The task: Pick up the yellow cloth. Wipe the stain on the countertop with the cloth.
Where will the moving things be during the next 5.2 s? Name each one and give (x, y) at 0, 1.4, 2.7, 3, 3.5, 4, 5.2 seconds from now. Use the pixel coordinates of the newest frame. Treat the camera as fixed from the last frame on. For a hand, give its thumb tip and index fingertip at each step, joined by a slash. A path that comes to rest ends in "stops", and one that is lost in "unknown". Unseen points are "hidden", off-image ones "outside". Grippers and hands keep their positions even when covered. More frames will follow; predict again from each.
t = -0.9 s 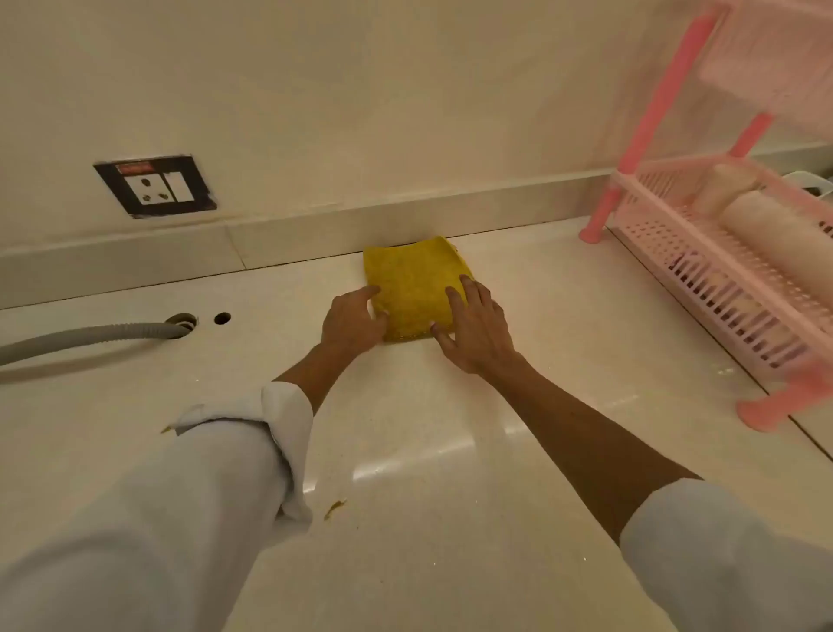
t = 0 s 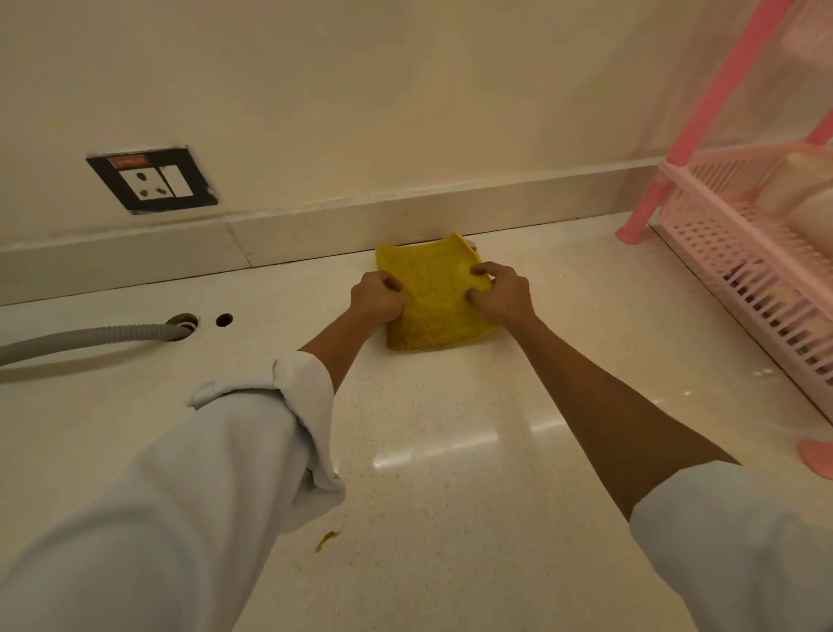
yellow cloth: (436, 295) (102, 458) (96, 502) (66, 567) outside (277, 521) (199, 583)
left hand: (396, 301)/(397, 283) (15, 476)/(27, 435) outside outside outside (48, 515)/(59, 456) (72, 528)/(71, 465)
right hand: (466, 290)/(474, 269) (160, 449)/(175, 396) (11, 521)/(81, 437) outside/(50, 492) outside/(104, 544) (215, 524)/(268, 448) (113, 611)/(174, 498)

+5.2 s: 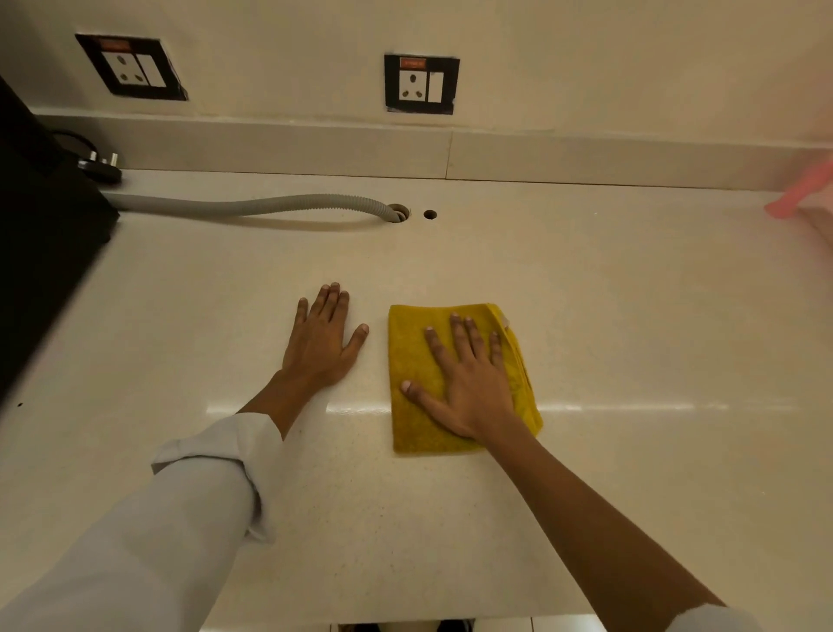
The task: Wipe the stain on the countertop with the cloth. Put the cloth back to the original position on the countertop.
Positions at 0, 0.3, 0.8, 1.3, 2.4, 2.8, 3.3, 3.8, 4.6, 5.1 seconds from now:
yellow cloth: (459, 378) (505, 368) (407, 365) (339, 433) (479, 373) (480, 384) (479, 389) (486, 390) (613, 279) (624, 213)
left hand: (363, 326)/(341, 290) (361, 324)/(341, 290) (344, 304)/(337, 284) (316, 330)/(301, 297) (358, 352)/(343, 311) (358, 352)/(343, 312) (374, 341)/(354, 317) (449, 385)/(439, 356) (571, 258)/(563, 234) (583, 215)/(575, 188)
right hand: (408, 379)/(435, 322) (461, 360)/(485, 317) (358, 359)/(388, 313) (277, 435)/(313, 372) (431, 365)/(461, 319) (430, 383)/(454, 328) (498, 366)/(528, 327) (523, 378)/(549, 340) (652, 270)/(662, 250) (657, 203)/(671, 191)

